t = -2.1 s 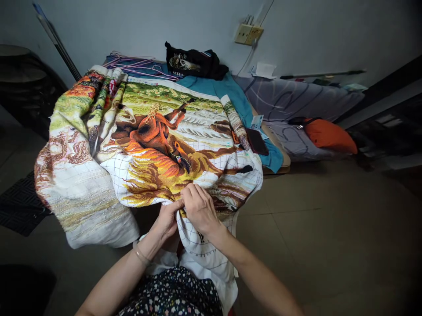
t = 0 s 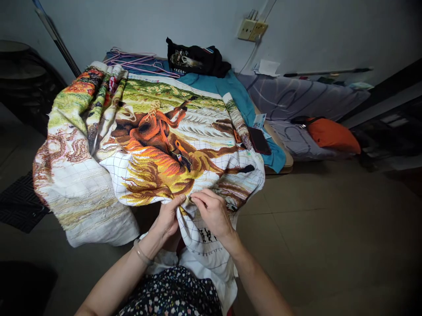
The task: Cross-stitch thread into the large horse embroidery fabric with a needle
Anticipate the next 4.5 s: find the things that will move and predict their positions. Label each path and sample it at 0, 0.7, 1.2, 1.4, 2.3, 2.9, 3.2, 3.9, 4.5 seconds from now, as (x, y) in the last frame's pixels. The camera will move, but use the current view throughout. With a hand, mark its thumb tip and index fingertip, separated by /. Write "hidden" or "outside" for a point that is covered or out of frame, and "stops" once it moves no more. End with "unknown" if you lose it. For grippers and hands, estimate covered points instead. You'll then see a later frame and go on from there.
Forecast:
right hand: (195, 196)/(188, 198) (195, 194)/(188, 191) (186, 188)/(184, 191) (189, 186)/(184, 187) (195, 200)/(188, 201) (195, 198)/(187, 201) (194, 197)/(187, 198) (190, 195)/(185, 197) (195, 195)/(189, 189)

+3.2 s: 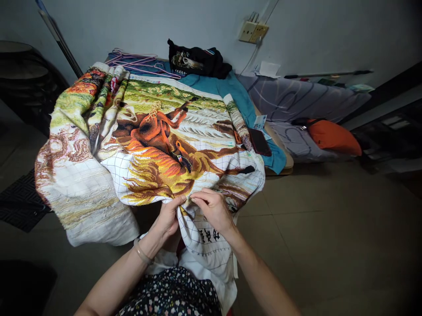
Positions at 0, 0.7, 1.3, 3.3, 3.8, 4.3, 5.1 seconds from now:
large horse embroidery fabric: (160, 155) (160, 156) (160, 156) (162, 161) (162, 159) (159, 151) (153, 151)
left hand: (187, 196)/(186, 193) (187, 203)/(186, 196) (189, 198)/(187, 192) (177, 235)/(177, 221) (191, 217)/(193, 211) (184, 185)/(184, 175) (182, 178)/(179, 173)
right hand: (194, 197)/(187, 198) (190, 195)/(186, 198) (195, 196)/(189, 189) unknown

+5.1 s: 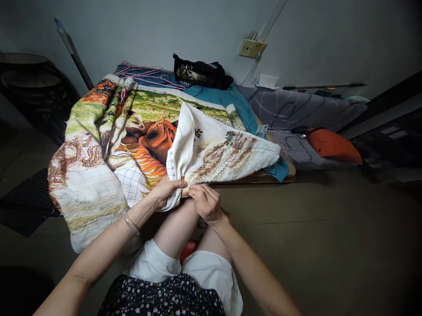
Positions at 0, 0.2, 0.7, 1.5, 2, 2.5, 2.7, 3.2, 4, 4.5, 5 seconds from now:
right hand: (191, 193)/(187, 194) (197, 190)/(192, 190) (193, 192)/(188, 191) (193, 191)/(188, 191) (193, 190)/(187, 192) (192, 190)/(188, 192) (193, 190)/(187, 193) (193, 191)/(187, 192) (192, 189)/(188, 195) (191, 189)/(188, 196) (190, 187)/(188, 186)

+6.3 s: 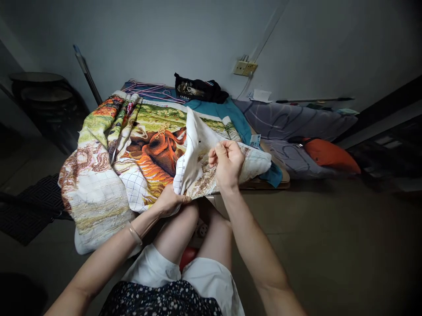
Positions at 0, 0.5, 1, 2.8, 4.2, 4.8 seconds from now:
orange thread snips: hidden hidden hidden hidden (241, 144) (263, 157)
left hand: (194, 201)/(192, 186) (193, 209)/(197, 209) (191, 211)/(198, 208) (175, 194)/(182, 184) (177, 153)/(162, 140) (180, 152)/(177, 143)

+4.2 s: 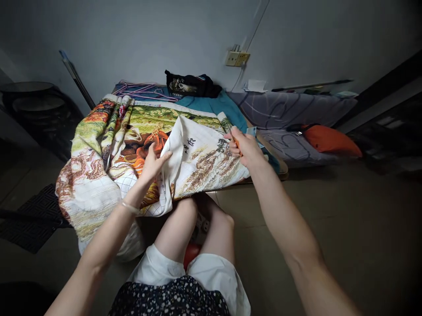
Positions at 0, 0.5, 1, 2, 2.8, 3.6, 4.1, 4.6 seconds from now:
large horse embroidery fabric: (158, 165) (162, 162) (160, 162) (160, 179) (163, 177) stops
orange thread snips: (233, 140) (251, 152) (227, 177) hidden (219, 155) stops
long yellow thread strand: hidden hidden hidden hidden hidden (158, 138) (156, 132) (165, 143)
left hand: (171, 154)/(156, 142) (174, 154)/(171, 144) (167, 157)/(163, 146) (215, 267)/(223, 253) (157, 133)/(155, 132) (163, 126)/(164, 127) (158, 116)/(159, 119) (167, 139)/(164, 140)
right hand: (228, 130)/(223, 142) (262, 151)/(255, 157) (226, 181)/(223, 181) unknown

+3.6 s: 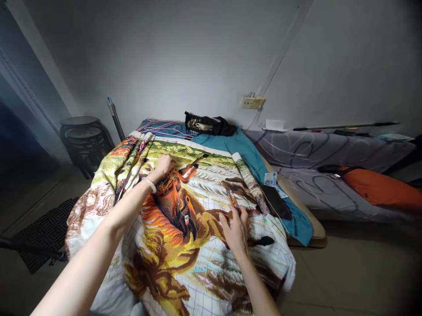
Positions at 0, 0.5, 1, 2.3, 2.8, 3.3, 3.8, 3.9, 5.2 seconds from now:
long yellow thread strand: (169, 174) (168, 169) (175, 180) (195, 191) (185, 181) (187, 165) (192, 162) (192, 164) (202, 227)
left hand: (175, 164)/(176, 164) (171, 156)/(172, 157) (177, 177)/(175, 177) (183, 188)/(179, 193) (150, 158)/(147, 160) (146, 157)/(147, 151) (168, 170)/(173, 159) (173, 175)/(178, 162) unknown
right hand: (222, 213)/(228, 206) (222, 213)/(228, 206) (223, 214)/(227, 207) (211, 195)/(211, 198) (246, 188)/(241, 188) unknown

